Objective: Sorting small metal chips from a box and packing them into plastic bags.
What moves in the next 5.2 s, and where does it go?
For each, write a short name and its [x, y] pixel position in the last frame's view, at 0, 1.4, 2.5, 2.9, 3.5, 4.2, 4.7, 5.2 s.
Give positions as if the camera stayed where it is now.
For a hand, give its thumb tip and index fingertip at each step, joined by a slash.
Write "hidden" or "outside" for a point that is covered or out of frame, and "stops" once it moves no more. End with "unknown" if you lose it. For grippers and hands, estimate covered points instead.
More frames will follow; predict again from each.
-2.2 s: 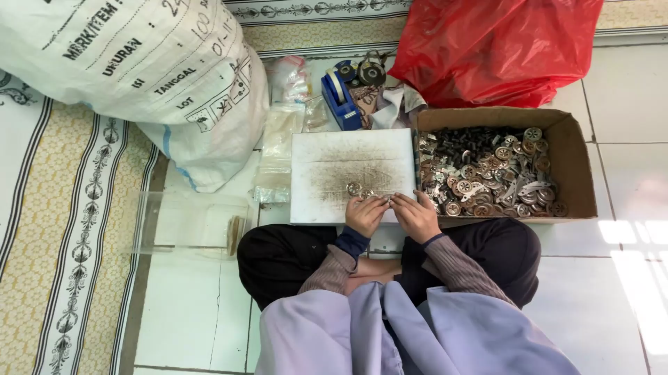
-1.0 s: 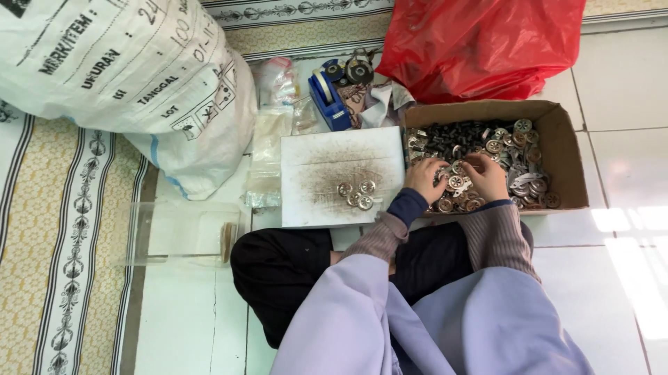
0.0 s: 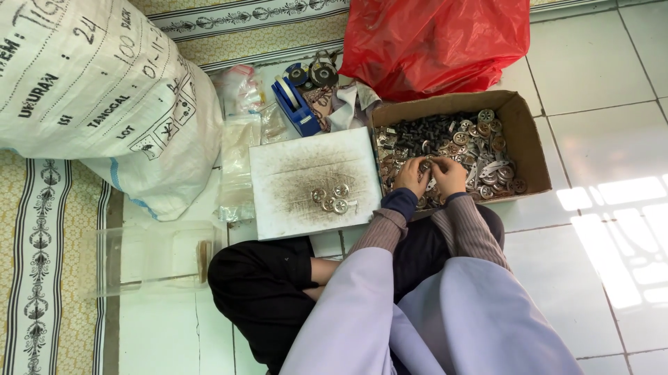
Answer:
left hand: [429, 170]/[425, 157] [372, 207]/[364, 190] [421, 170]/[421, 156] [375, 194]/[369, 185] [346, 200]/[341, 197] [419, 178]/[417, 162] [411, 182]/[418, 176] [420, 166]/[420, 162]
right hand: [434, 164]/[432, 160] [398, 198]/[394, 185] [424, 164]/[423, 157] [378, 196]/[380, 188] [352, 205]/[350, 195] [429, 176]/[432, 172] [424, 189]/[423, 181] [426, 163]/[425, 163]

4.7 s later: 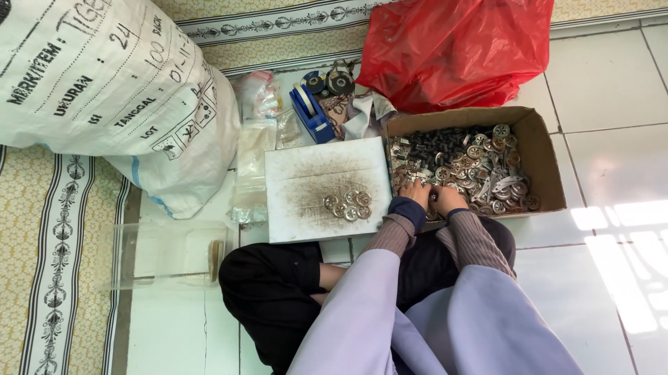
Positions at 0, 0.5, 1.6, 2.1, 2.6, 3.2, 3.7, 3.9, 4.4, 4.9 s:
left hand: [419, 195]/[426, 190] [428, 181]/[429, 176] [327, 218]/[327, 205] [395, 194]/[391, 177] [426, 196]/[430, 182] [434, 184]/[432, 176] [436, 179]/[431, 171] [428, 183]/[425, 176] [347, 212]/[339, 207] [338, 204]/[331, 195]
right hand: [432, 202]/[432, 193] [435, 177]/[434, 177] [337, 213]/[327, 204] [415, 180]/[418, 169] [435, 191]/[441, 180] [441, 177]/[443, 177] [453, 171]/[456, 170] [434, 180]/[435, 173] [349, 210]/[347, 202] [346, 206]/[344, 195]

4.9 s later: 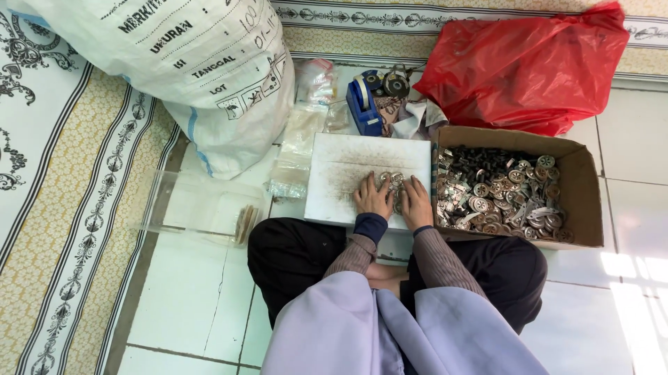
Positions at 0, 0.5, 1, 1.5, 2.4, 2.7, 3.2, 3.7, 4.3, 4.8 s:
left hand: [395, 188]/[389, 178] [410, 189]/[410, 178] [474, 211]/[469, 205] [476, 201]/[478, 189] [392, 221]/[404, 213] [402, 224]/[404, 202] [425, 205]/[417, 182] [466, 201]/[467, 190] [467, 203]/[475, 189] [476, 195]/[480, 191]
right hand: [404, 191]/[403, 180] [431, 191]/[432, 175] [481, 203]/[492, 186] [486, 195]/[481, 189] [411, 218]/[406, 216] [412, 218]/[404, 208] [463, 199]/[463, 187] [473, 206]/[476, 196] [479, 196]/[478, 195] [491, 193]/[485, 188]

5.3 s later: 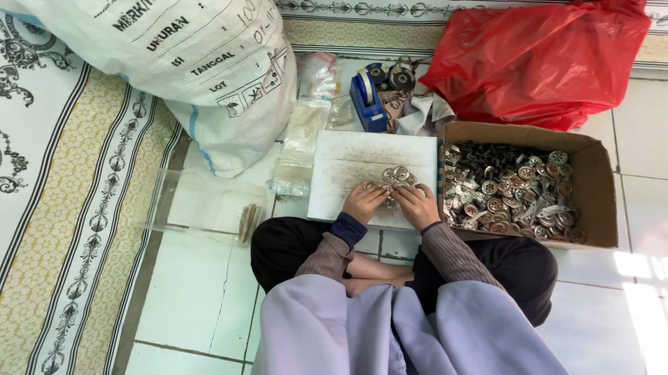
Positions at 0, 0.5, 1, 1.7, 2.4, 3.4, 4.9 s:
small clear plastic bag: hidden hidden hidden hidden hidden [297, 171] [378, 210]
left hand: [383, 196]/[391, 190] [378, 199]/[368, 180] [382, 200]/[375, 172] [385, 199]/[385, 178] [358, 186]/[346, 168] [296, 185]/[286, 176] [365, 219]/[369, 197]
right hand: [397, 191]/[389, 190] [394, 190]/[405, 167] [386, 191]/[385, 168] [388, 196]/[392, 173] [392, 187]/[399, 167] [350, 191]/[349, 178] [387, 203]/[389, 213]

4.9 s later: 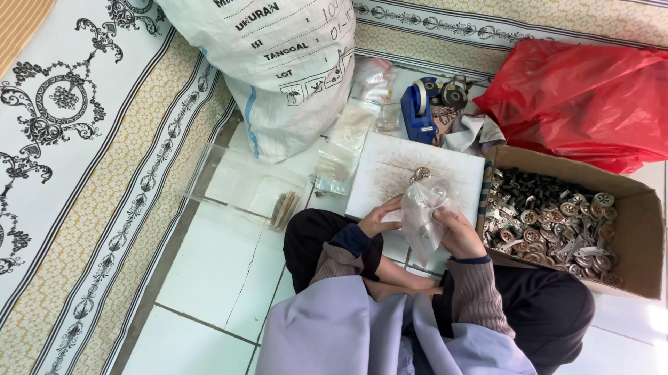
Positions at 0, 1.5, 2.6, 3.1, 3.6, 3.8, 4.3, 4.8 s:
small clear plastic bag: [422, 217] [394, 200] [384, 193] [385, 191] [385, 192] [383, 193] [379, 190] [358, 186]
round silver metal chip: [436, 204] [436, 204] [435, 205] [432, 197] [414, 205] [402, 205] hidden hidden
left hand: [403, 224]/[410, 203] [401, 219]/[400, 216] [385, 205]/[383, 204] [397, 210]/[390, 202] [393, 208]/[391, 205] [393, 209]/[391, 206] [383, 184]/[384, 181] [358, 162]/[357, 158]
right hand: [436, 210]/[437, 220] [409, 222]/[414, 222] [425, 207]/[432, 200] [429, 203]/[432, 191] [412, 209]/[422, 195] [396, 211]/[402, 197] [409, 187]/[407, 171] [418, 204]/[418, 191]

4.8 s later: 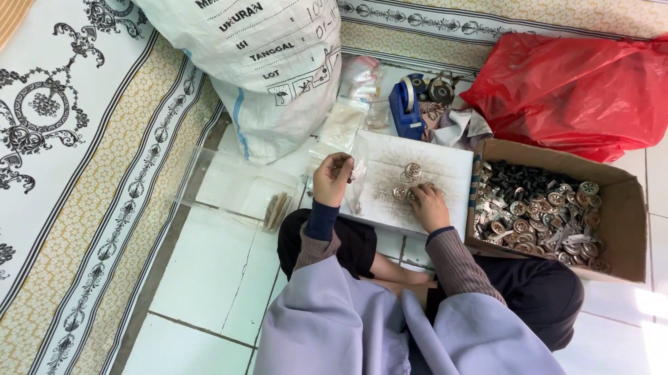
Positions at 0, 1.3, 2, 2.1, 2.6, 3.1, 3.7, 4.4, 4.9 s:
small clear plastic bag: [352, 185] [366, 163] [403, 171] [401, 171] [371, 162] [379, 165] [405, 172] [365, 159] [380, 170]
round silver metal chip: [438, 205] [438, 205] [438, 205] [438, 205] [431, 207] [433, 200] [417, 163] hidden hidden
left hand: [351, 161]/[350, 157] [372, 160]/[371, 159] [406, 160]/[406, 159] [404, 157]/[403, 156] [358, 136]/[358, 134] [374, 145]/[375, 144] [406, 153]/[406, 152] [345, 134]/[351, 130] [373, 148]/[376, 145]
right hand: [412, 202]/[412, 188] [412, 158]/[418, 151] [416, 163]/[415, 152] [427, 154]/[425, 143] [426, 211]/[423, 188] [427, 201]/[431, 197] [418, 163]/[422, 148] [400, 197]/[401, 178] [402, 197]/[404, 177]

